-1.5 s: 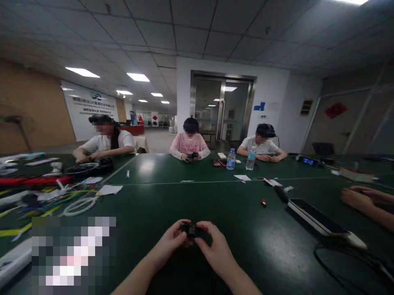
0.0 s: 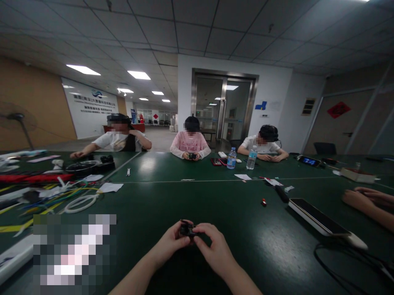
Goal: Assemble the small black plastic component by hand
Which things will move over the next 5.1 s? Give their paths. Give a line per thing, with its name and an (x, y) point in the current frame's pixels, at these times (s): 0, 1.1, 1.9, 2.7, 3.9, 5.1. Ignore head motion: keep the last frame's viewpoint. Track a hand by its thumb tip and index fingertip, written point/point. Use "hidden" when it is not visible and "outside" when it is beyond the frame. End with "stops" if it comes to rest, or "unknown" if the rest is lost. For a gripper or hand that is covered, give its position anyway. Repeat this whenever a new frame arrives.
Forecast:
small dark metallic insert: (191, 233) (192, 231) (189, 233) (190, 233) (206, 219) (200, 227)
right hand: (197, 238)/(192, 232) (196, 236)/(193, 222) (194, 241)/(192, 224) (195, 241)/(192, 225) (208, 222)/(205, 217) (202, 230)/(199, 221)

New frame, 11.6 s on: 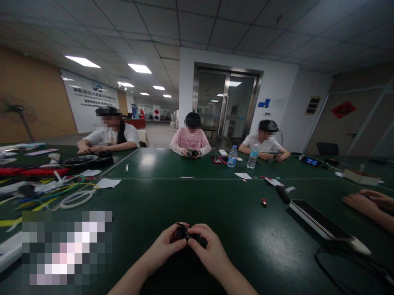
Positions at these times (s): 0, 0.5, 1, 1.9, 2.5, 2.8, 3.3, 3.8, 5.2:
small dark metallic insert: (187, 235) (188, 233) (188, 235) (187, 238) (190, 238) (189, 238) (190, 237) (210, 216) (194, 227)
right hand: (191, 241)/(187, 232) (190, 240)/(188, 228) (190, 241)/(190, 227) (190, 244)/(187, 234) (191, 244)/(187, 236) (190, 245)/(186, 236) (192, 242)/(188, 234) (211, 219)/(210, 212) (195, 232)/(193, 223)

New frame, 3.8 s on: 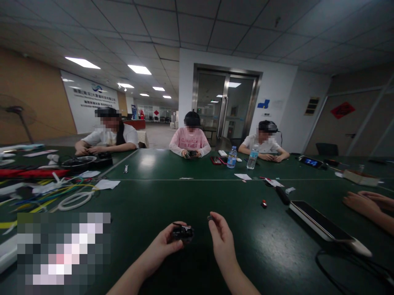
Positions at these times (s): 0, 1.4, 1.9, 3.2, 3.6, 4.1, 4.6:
small dark metallic insert: (209, 217) (193, 229) hidden hidden (183, 240) (186, 235) (184, 237)
right hand: (211, 220)/(210, 214) (195, 234)/(192, 225) (188, 246)/(184, 236) (188, 249)/(185, 234) (190, 247)/(186, 233) (192, 242)/(187, 234) (190, 245)/(185, 236)

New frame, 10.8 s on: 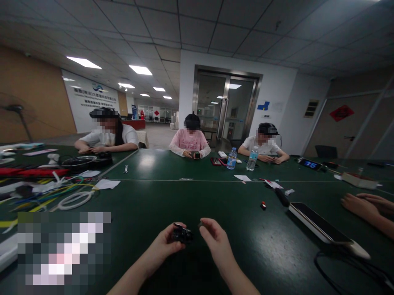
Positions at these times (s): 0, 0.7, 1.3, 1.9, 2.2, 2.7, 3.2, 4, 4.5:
small dark metallic insert: (200, 225) (193, 230) (186, 235) (187, 235) (186, 237) stops
right hand: (201, 228)/(199, 221) (186, 246)/(184, 239) (191, 242)/(188, 231) (192, 243)/(189, 229) (191, 244)/(189, 231) (190, 244)/(188, 230) (189, 247)/(188, 232) (189, 249)/(187, 234) (190, 247)/(188, 230)

